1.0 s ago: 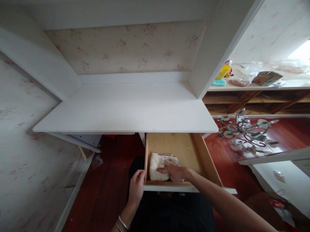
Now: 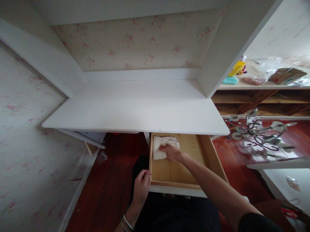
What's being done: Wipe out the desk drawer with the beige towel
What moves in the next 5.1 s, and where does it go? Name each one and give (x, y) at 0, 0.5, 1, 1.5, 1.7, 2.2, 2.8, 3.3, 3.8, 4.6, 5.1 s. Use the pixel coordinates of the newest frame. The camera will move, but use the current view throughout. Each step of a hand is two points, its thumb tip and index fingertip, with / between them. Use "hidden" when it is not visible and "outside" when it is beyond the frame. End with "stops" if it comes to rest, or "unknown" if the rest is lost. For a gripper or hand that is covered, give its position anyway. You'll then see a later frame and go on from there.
beige towel with patterned edge: (164, 146) (167, 138) (190, 143) (186, 165) (172, 163) (166, 160) (153, 162) (151, 147) (152, 138) (155, 144) (161, 174)
left hand: (150, 171)/(151, 177) (150, 170)/(151, 177) (152, 170)/(151, 178) (153, 170)/(152, 178) (152, 171)/(152, 177) (152, 171)/(151, 177) (145, 178)/(147, 178) (146, 177)/(149, 178) (145, 175)/(149, 178) (143, 177)/(146, 179) (141, 180)/(142, 177)
right hand: (169, 156)/(159, 149) (172, 142)/(162, 136) (198, 155)/(186, 145) (196, 178)/(182, 172) (181, 173)/(169, 171) (175, 169)/(161, 160) (162, 182)/(151, 160) (153, 159)/(152, 145) (158, 142)/(153, 132) (162, 155)/(155, 143) (176, 187)/(168, 189)

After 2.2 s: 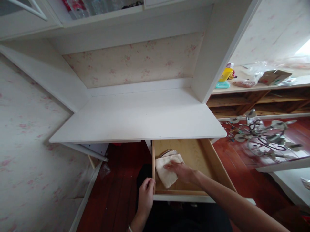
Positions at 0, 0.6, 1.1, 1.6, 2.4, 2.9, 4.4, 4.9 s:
beige towel with patterned edge: (169, 168) (156, 170) (153, 154) (154, 145) (157, 152) (164, 181) (213, 160) (205, 147)
left hand: (155, 178)/(155, 186) (149, 187)/(151, 187) (149, 185)/(153, 187) (148, 184)/(153, 187) (147, 186)/(150, 189) (145, 189)/(146, 186) (161, 186)/(165, 186) (160, 187)/(164, 186)
right hand: (179, 176)/(164, 168) (166, 189)/(153, 168) (156, 167)/(154, 152) (159, 149)/(154, 140) (164, 162)/(156, 150) (180, 194)/(172, 197) (215, 170)/(205, 165) (203, 153)/(198, 151)

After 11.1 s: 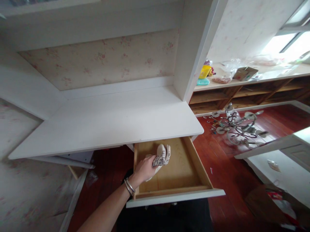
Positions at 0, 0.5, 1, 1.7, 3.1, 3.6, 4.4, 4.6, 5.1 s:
beige towel with patterned edge: (160, 158) (156, 161) (158, 156) (143, 191) hidden (203, 159) (156, 149) (134, 153) (141, 153)
wooden desk drawer with white front: (169, 169) (169, 169) (169, 169) (169, 169) (166, 152) (161, 144) (155, 142) stops
left hand: (159, 165)/(160, 160) (154, 162)/(153, 157) (154, 167)/(156, 158) (137, 195)/(137, 181) (144, 162)/(144, 149) (142, 142)/(144, 132) (137, 144)/(143, 132) (137, 142)/(143, 132) (138, 142)/(143, 132)

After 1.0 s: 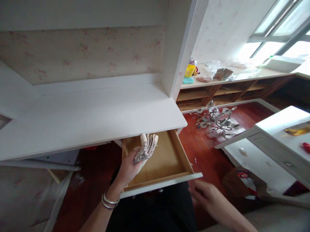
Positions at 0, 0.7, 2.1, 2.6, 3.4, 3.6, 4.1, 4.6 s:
beige towel with patterned edge: (146, 148) (133, 180) hidden (187, 147) (149, 146) (127, 152) (133, 152) (169, 144)
wooden desk drawer with white front: (155, 159) (155, 159) (153, 144) (150, 137) (145, 137) stops
left hand: (142, 159)/(143, 151) (126, 187)/(125, 174) (132, 156)/(132, 143) (130, 136)/(132, 127) (125, 139)/(131, 127) (125, 138)/(131, 127) stops

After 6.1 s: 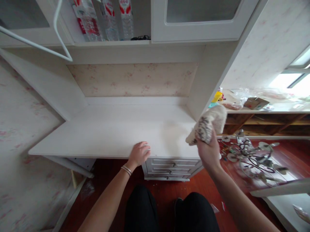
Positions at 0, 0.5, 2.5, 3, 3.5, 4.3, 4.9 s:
beige towel with patterned edge: (208, 125) (156, 129) stops
left hand: (149, 150)/(150, 149) (133, 155)/(134, 149) (143, 216)/(143, 202) (144, 216)/(143, 202) (144, 216)/(143, 202) (144, 217)/(142, 202) (134, 151)/(131, 145)
right hand: (195, 134)/(205, 123) (150, 141)/(151, 131) outside/(200, 219) outside/(197, 230) outside/(193, 220) unknown

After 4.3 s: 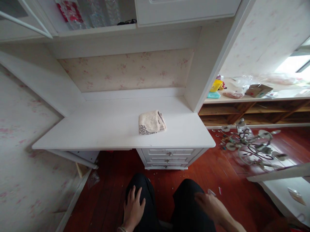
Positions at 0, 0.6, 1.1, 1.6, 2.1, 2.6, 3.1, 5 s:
wooden desk drawer with white front: (170, 152) (170, 152) (170, 152) (170, 152) (170, 152) (170, 152) (170, 152) (177, 172)
left hand: (141, 201)/(141, 189) (129, 142)/(126, 137) (128, 142)/(126, 137) (129, 142)/(126, 137) (129, 142)/(126, 137) (129, 142)/(126, 137) (129, 143)/(126, 137) (161, 195)/(165, 192)

